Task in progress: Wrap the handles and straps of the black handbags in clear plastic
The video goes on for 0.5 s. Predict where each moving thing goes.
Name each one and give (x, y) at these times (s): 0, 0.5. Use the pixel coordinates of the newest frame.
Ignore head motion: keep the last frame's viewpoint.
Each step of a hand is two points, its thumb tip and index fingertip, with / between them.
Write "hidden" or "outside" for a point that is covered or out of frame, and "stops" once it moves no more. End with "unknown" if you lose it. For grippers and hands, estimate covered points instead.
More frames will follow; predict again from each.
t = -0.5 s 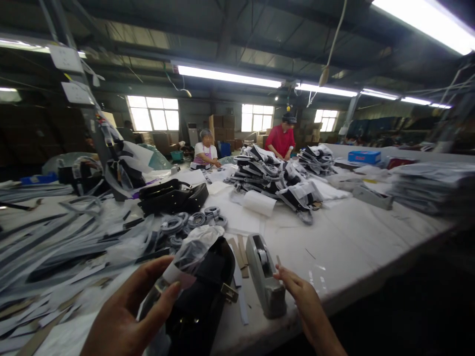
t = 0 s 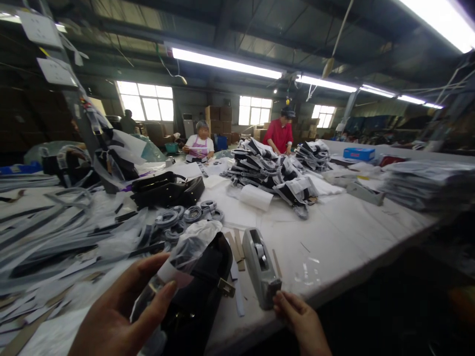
small cardboard strip: (175, 276) (187, 275)
left hand: (173, 280)/(165, 261) (186, 282)/(182, 261)
right hand: (279, 296)/(278, 295) (205, 303)/(206, 316)

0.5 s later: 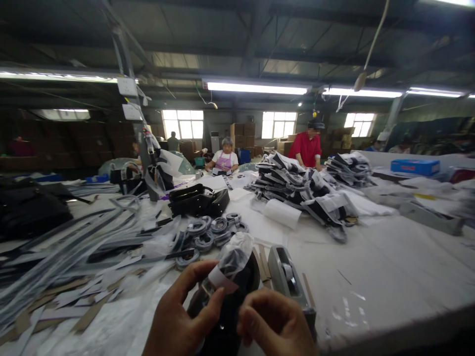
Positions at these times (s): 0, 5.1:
black handbag with plastic-wrapped handle: (226, 302) (208, 295)
small cardboard strip: (222, 280) (212, 267)
left hand: (222, 285)/(217, 266) (164, 199)/(168, 209)
right hand: (241, 307)/(240, 322) (217, 271)/(223, 232)

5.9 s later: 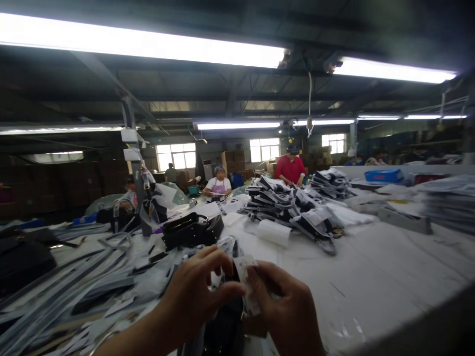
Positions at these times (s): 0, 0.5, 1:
small white tag with string: (247, 282) (257, 282) (247, 311)
left hand: (238, 281)/(231, 273) (247, 274)/(248, 285) (242, 259)/(246, 270)
right hand: (248, 272)/(244, 273) (265, 280)/(265, 262) (257, 293)/(254, 271)

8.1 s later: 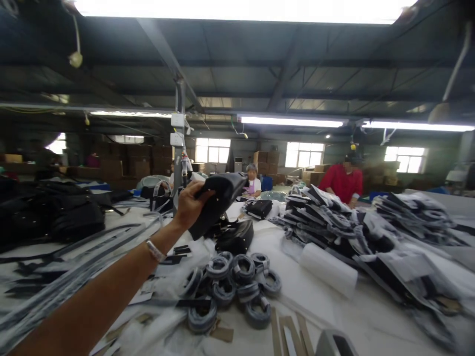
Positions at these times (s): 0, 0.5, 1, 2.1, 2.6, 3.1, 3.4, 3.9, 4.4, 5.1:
black handbag with gold buckles: (215, 203) (231, 281) outside hidden outside stops
black strap in a clear plastic sleeve: hidden hidden hidden (158, 304) (177, 278) (231, 350) outside outside outside outside

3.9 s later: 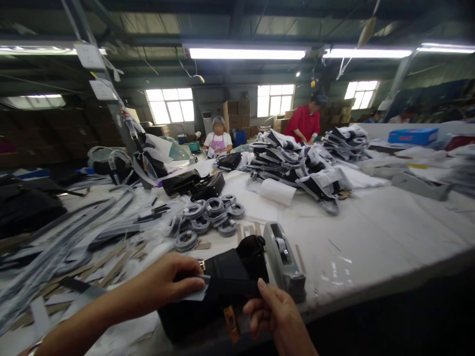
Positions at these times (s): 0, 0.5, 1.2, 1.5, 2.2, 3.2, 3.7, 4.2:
black handbag with gold buckles: (214, 292) (214, 292) (214, 292) (224, 284) (212, 280) (216, 279) (213, 279) (214, 284)
black strap in a clear plastic sleeve: (204, 287) (209, 283) (199, 292) (221, 255) (238, 242) (248, 246) (244, 249) (243, 250)
left hand: (205, 282)/(197, 291) (201, 296)/(216, 283) (240, 280)/(245, 280) (247, 249)/(250, 244) (248, 240)/(237, 243) (257, 241)/(249, 245) (256, 246)/(246, 251) (252, 250)/(248, 250)
right hand: (258, 278)/(251, 298) (258, 298)/(250, 288) (253, 263)/(249, 281) (278, 239)/(272, 232) (251, 253)/(254, 242) (256, 253)/(257, 242) (252, 258)/(252, 244) (254, 259)/(253, 246)

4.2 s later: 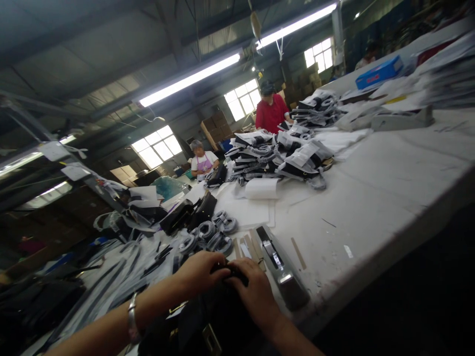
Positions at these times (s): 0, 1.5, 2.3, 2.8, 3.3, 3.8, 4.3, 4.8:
black handbag with gold buckles: (204, 321) (216, 324) (220, 332) (219, 328) (218, 328) (219, 327) (222, 328) (224, 326)
black strap in a clear plastic sleeve: (219, 275) (234, 287) (229, 283) (229, 277) (229, 277) (229, 278) stops
left hand: (227, 272)/(226, 272) (221, 298)/(228, 284) (232, 288)/(227, 278) (234, 287)/(225, 289) (229, 293)/(225, 295) (230, 293)/(230, 294) (230, 297)/(235, 293) (233, 298)/(233, 296)
right hand: (233, 279)/(228, 267) (289, 312)/(275, 314) (243, 288)/(241, 293) (241, 287)/(241, 290) (238, 288)/(239, 290) (240, 293)/(240, 293) (241, 301)/(241, 297) (243, 299)/(243, 298)

